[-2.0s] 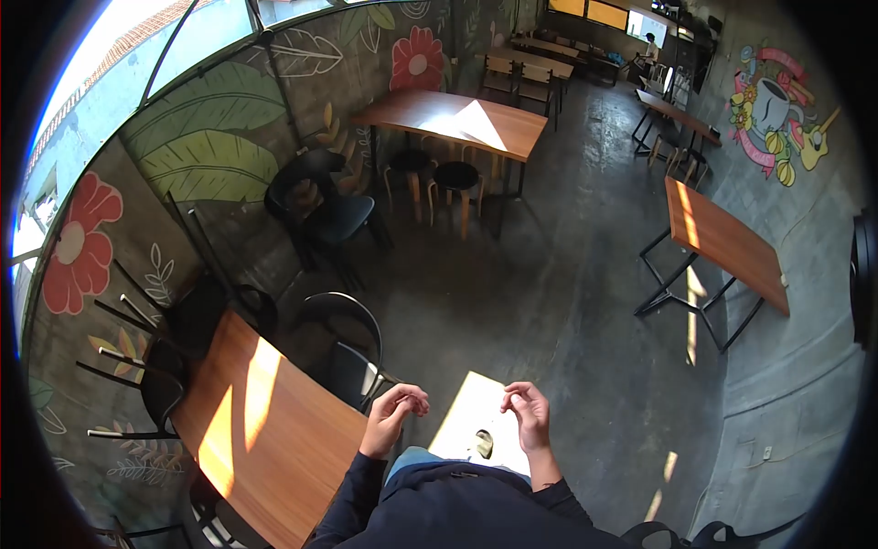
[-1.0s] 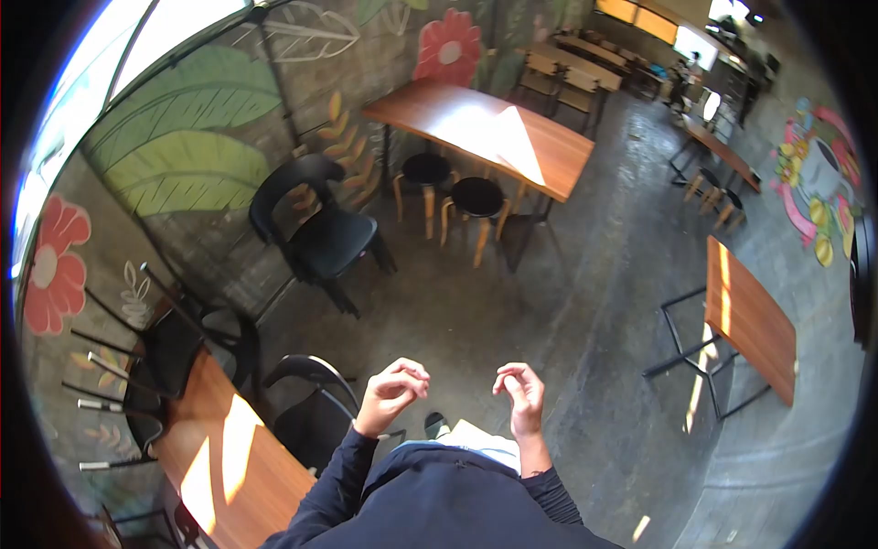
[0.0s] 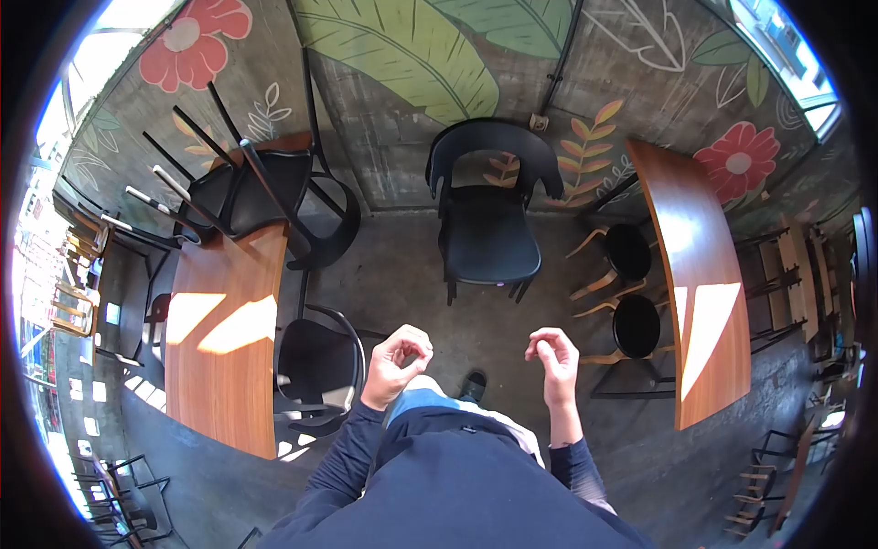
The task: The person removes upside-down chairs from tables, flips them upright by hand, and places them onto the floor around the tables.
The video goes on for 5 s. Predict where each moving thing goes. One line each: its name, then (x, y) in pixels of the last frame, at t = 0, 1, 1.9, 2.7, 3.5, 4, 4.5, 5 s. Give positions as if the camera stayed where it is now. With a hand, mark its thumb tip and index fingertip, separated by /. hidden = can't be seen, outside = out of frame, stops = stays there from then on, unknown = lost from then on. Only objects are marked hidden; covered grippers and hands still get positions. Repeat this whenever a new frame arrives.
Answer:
black plastic armchair: (272, 189) (272, 189) (272, 189) (272, 189) (272, 189) (272, 189) (270, 200) (312, 189)
stack of black armchairs: (490, 236) (490, 236) (497, 253) (526, 255) (535, 246) stops
left hand: (429, 360)/(424, 354) (436, 218)/(430, 221) (455, 232)/(450, 235) (480, 234)/(474, 238) (370, 302)/(371, 293) (311, 290)/(310, 281) (335, 243)/(333, 235) (278, 244)/(271, 240)
right hand: (539, 343)/(534, 337) (537, 218)/(541, 217) (536, 223)/(536, 234) (572, 229)/(569, 237) (389, 236)/(383, 238) (253, 172)/(254, 152) (271, 166)/(285, 179) (351, 130)/(364, 138)

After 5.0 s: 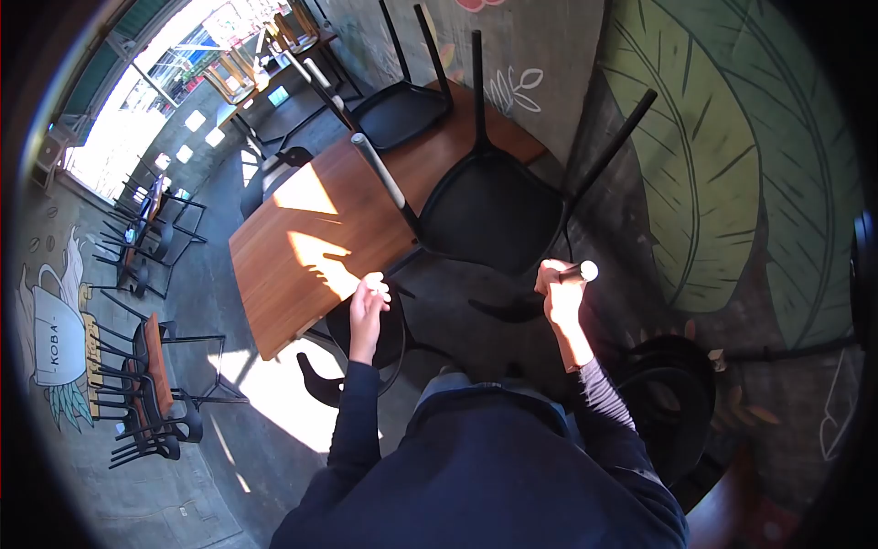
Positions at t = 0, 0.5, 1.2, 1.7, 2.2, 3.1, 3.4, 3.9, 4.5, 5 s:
black plastic armchair: (491, 213) (499, 245) (506, 298) (503, 302) (495, 305) (475, 309) (480, 339) (497, 378) (494, 393) (505, 369)
left hand: (380, 292)/(379, 278) (409, 229)/(409, 231) (441, 282)/(421, 291) (453, 337)/(440, 338) (477, 312)/(464, 317) (403, 400)/(382, 400) (422, 448)/(381, 449) (481, 336)/(453, 358) (467, 273)/(470, 285) (476, 304)/(489, 297)
right hand: (544, 266)/(547, 290) (577, 308)/(578, 335) (654, 383)/(635, 409) (676, 433)/(662, 406) (511, 416)/(525, 401) (505, 443)/(531, 431) (514, 487)/(532, 482) (557, 547)/(565, 536) (568, 541)/(575, 536) (586, 512)/(592, 503)

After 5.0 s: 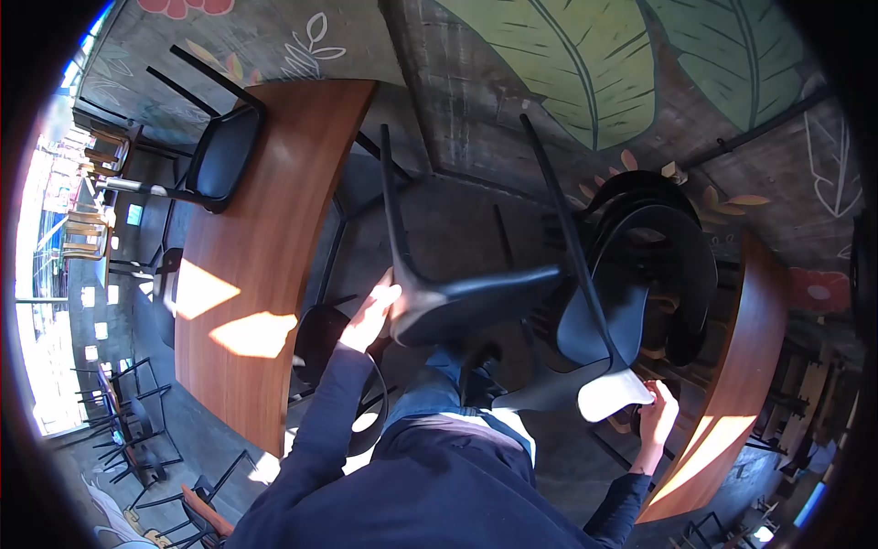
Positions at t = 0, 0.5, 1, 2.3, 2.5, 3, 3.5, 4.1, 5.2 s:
black plastic armchair: (477, 309) (457, 279) (433, 261) (398, 230) (397, 232) (385, 228) (376, 217) stops
black plastic armchair: (327, 350) (327, 350) (327, 350) (327, 350) (327, 350) (327, 350) (327, 350) (327, 350) (320, 378)
left hand: (396, 287)/(407, 267) (400, 226)/(392, 230) (398, 195)/(393, 203) (403, 308)/(410, 298) (392, 300)/(395, 295) (387, 302)/(381, 293) (359, 278)/(356, 271) (406, 416)/(410, 408) (353, 418)/(346, 417)
right hand: (649, 398)/(648, 387) (602, 305)/(613, 307) (545, 272)/(557, 278) (488, 193)/(488, 182) (482, 215)/(481, 208) (485, 215)/(480, 203) (442, 189)/(437, 181) (455, 234)/(451, 249) (343, 363)/(348, 350)

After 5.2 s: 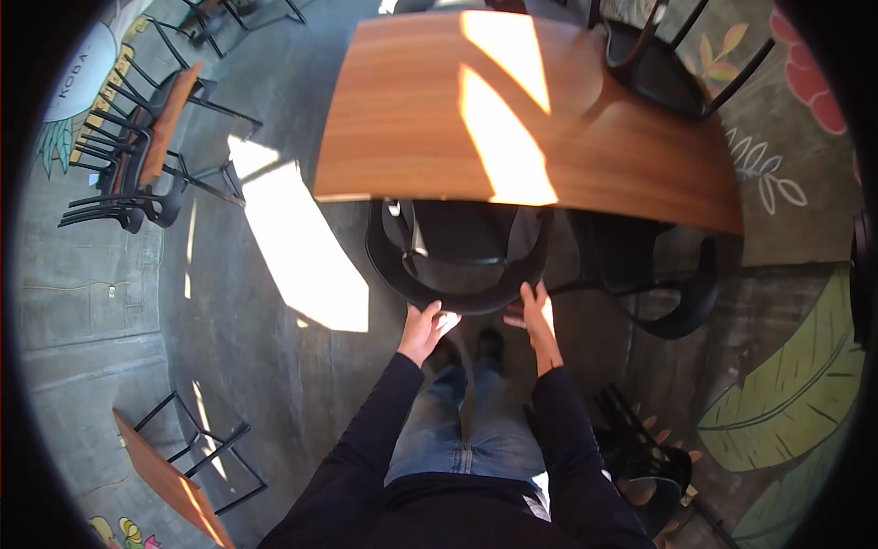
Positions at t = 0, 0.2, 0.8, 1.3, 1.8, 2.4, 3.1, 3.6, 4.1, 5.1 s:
left hand: (440, 305)/(429, 289) (427, 331)/(421, 311) (315, 414)/(315, 399) (174, 395)/(172, 385) (133, 270)/(133, 262) (142, 132)/(145, 126) (182, 46)/(186, 44) outside outside outside
right hand: (523, 283)/(526, 277) (511, 341)/(517, 313) (407, 390)/(394, 383) (169, 339)/(181, 338) (164, 183)/(173, 197) (193, 68)/(196, 79) (213, 4)/(205, 13) outside outside outside

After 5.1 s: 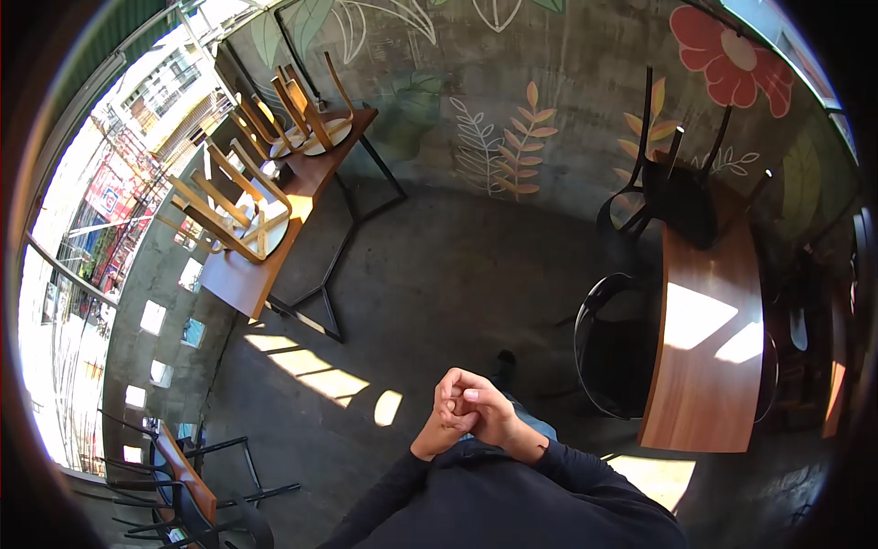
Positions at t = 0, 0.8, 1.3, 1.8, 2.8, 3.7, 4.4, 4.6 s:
black plastic armchair: (682, 203) (682, 203) (682, 203) (682, 203) (671, 204) (629, 212) (594, 213) (589, 215)
left hand: (475, 418)/(479, 396) (489, 218)/(488, 200) (521, 147)/(531, 136) (579, 123)/(585, 121) (648, 148)/(638, 143) (621, 66)/(609, 69) (579, 37)/(567, 44) (562, 40)/(551, 45)
right hand: (470, 389)/(447, 396) (562, 187)/(557, 190) (600, 156)/(596, 156) (602, 154)/(598, 153) (576, 217)/(578, 215) (568, 242)/(562, 258) (549, 268)/(551, 261) (550, 261)/(552, 250)

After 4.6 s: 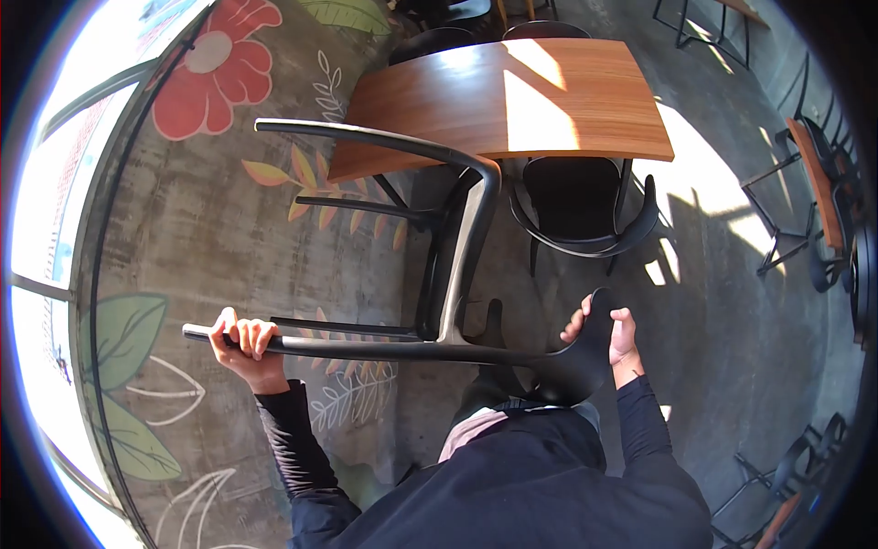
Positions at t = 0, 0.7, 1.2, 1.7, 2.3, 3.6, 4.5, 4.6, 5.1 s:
black plastic armchair: (456, 261) (446, 280) (431, 268) (442, 264) (446, 271) (421, 233) (404, 199) (403, 198) (397, 193)
left hand: (218, 318)/(231, 339) (341, 347)/(343, 344) (364, 332)/(370, 323) (445, 366)/(424, 323) (426, 325)/(419, 292) (352, 278)/(352, 269) (355, 229)/(356, 223) (353, 229)/(354, 223) (343, 214)/(341, 201)
right hand: (617, 310)/(586, 310) (533, 336)/(519, 334) (449, 351)/(439, 329) (423, 299)/(425, 301) (484, 301)/(502, 285) (486, 276)/(486, 274) (461, 204)/(471, 201) (460, 205)/(471, 201) (451, 234)/(469, 218)

